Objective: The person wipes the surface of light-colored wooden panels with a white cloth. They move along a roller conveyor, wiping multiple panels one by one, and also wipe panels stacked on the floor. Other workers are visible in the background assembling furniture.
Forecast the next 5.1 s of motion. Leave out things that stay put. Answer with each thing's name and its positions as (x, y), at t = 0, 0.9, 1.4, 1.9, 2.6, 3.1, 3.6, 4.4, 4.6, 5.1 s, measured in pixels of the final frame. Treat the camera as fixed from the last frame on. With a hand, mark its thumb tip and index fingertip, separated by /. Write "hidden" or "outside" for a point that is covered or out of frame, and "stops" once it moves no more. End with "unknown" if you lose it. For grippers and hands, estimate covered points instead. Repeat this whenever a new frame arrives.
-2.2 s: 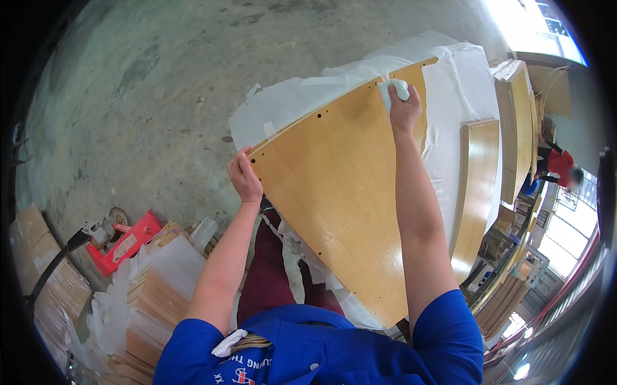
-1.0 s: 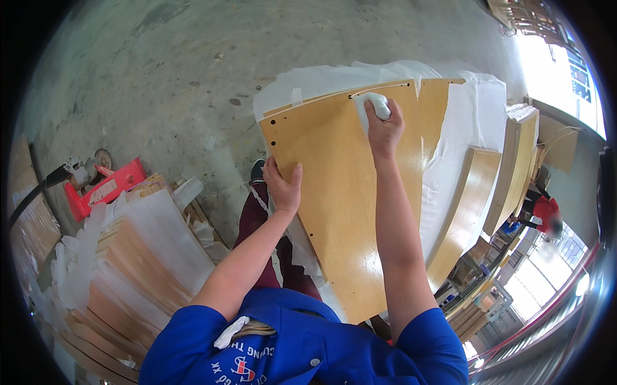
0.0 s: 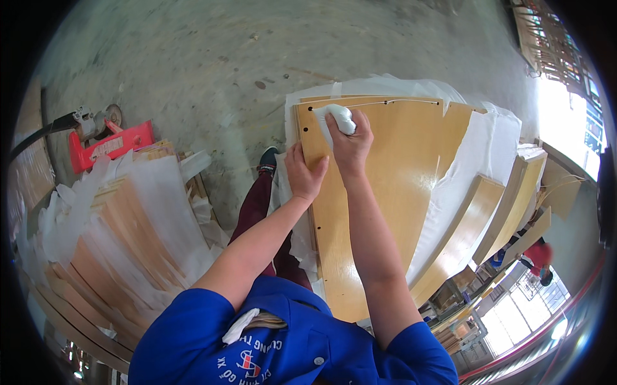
white cloth-like glue pouch: (336, 119) (330, 129) (331, 136) (333, 184) (334, 232) (333, 238) (333, 263) (332, 284) stops
left hand: (327, 159)/(302, 141) (289, 161)/(291, 154) (253, 176)/(257, 180) (245, 187)/(244, 192) (256, 200)/(252, 204) (250, 203)/(245, 203) (258, 206)/(250, 204) (279, 216)/(269, 207) (281, 218)/(271, 210) (285, 220)/(274, 212)
right hand: (330, 117)/(340, 117) (323, 128)/(336, 130) (322, 135)/(337, 138) (325, 182)/(338, 185) (328, 231)/(338, 233) (327, 237)/(336, 240) (329, 262)/(336, 265) (329, 283)/(333, 284) stops

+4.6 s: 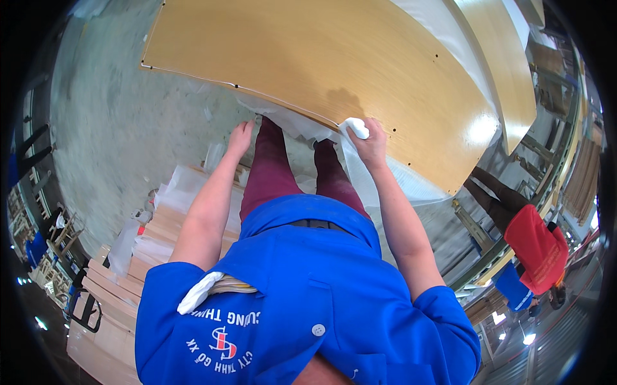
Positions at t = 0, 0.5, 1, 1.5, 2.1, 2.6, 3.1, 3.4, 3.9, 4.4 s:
white cloth-like glue pouch: (355, 128) (356, 132) (390, 155) (416, 176) (415, 176) (437, 194) (447, 201) (447, 200) (454, 201) (460, 194)
left hand: (252, 120)/(251, 124) (256, 117)/(253, 123) (299, 128)/(291, 131) (357, 86)/(343, 48) (355, 84)/(336, 44) (348, 79)/(332, 40) (346, 77)/(331, 39) unknown
right hand: (348, 129)/(358, 127) (351, 132)/(361, 133) (385, 153)/(393, 153) (414, 171)/(418, 175) (413, 171)/(416, 177) (438, 189)/(439, 194) (449, 197)/(449, 202) (450, 197)/(449, 201) (456, 198)/(456, 202) (462, 190)/(463, 194)

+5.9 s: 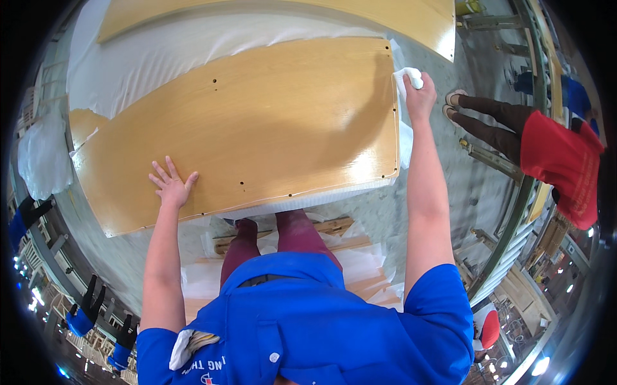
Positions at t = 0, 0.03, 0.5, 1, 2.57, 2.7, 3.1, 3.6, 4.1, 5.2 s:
white cloth-like glue pouch: (409, 79) (409, 77) (406, 51) (389, 48) (248, 128) (254, 154) (261, 186) (260, 196) (295, 227) (483, 199)
right hand: (404, 74)/(413, 77) (404, 71)/(413, 74) (400, 46)/(409, 49) (380, 39)/(386, 37) (241, 129)/(252, 127) (247, 153)/(258, 152) (255, 184)/(265, 185) (255, 197)/(262, 193) (304, 221)/(292, 214) (502, 194)/(501, 183)

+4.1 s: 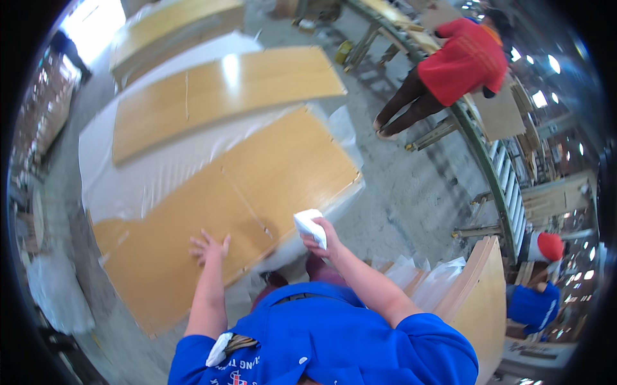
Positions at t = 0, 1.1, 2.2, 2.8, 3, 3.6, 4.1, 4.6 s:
white cloth-like glue pouch: (310, 227) (407, 135) (446, 108) (398, 45) (385, 39) (345, 2) outside outside
left hand: (230, 238)/(202, 230) (289, 211)/(286, 224) (364, 98)/(381, 106) (346, 49)/(346, 53) (340, 43)/(338, 45) (310, 36)/(311, 43) (276, 20)/(275, 25) outside/(274, 3)
right hand: (313, 218)/(304, 220) (416, 124)/(405, 118) (446, 101)/(438, 97) (398, 39)/(390, 37) (385, 34)/(378, 33) outside outside outside

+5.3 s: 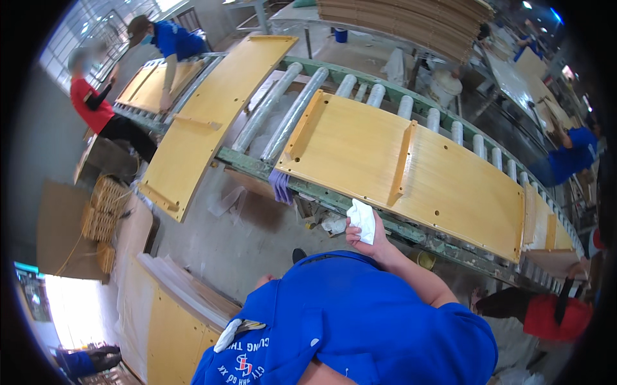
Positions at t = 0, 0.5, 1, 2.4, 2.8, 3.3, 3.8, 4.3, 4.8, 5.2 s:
white cloth-like glue pouch: (362, 220) (365, 242) (415, 257) (415, 262) stops
left hand: (276, 275)/(274, 278) (325, 170)/(323, 166) (352, 167)/(345, 148) (352, 168)/(342, 147) (356, 172)/(343, 146) (355, 179)/(343, 146) unknown
right hand: (366, 206)/(348, 212) (378, 231)/(361, 227) (428, 252)/(417, 243) (427, 259)/(419, 250) (429, 263)/(420, 253) (429, 262)/(422, 253) (430, 263)/(423, 254) (429, 261)/(422, 252) stops

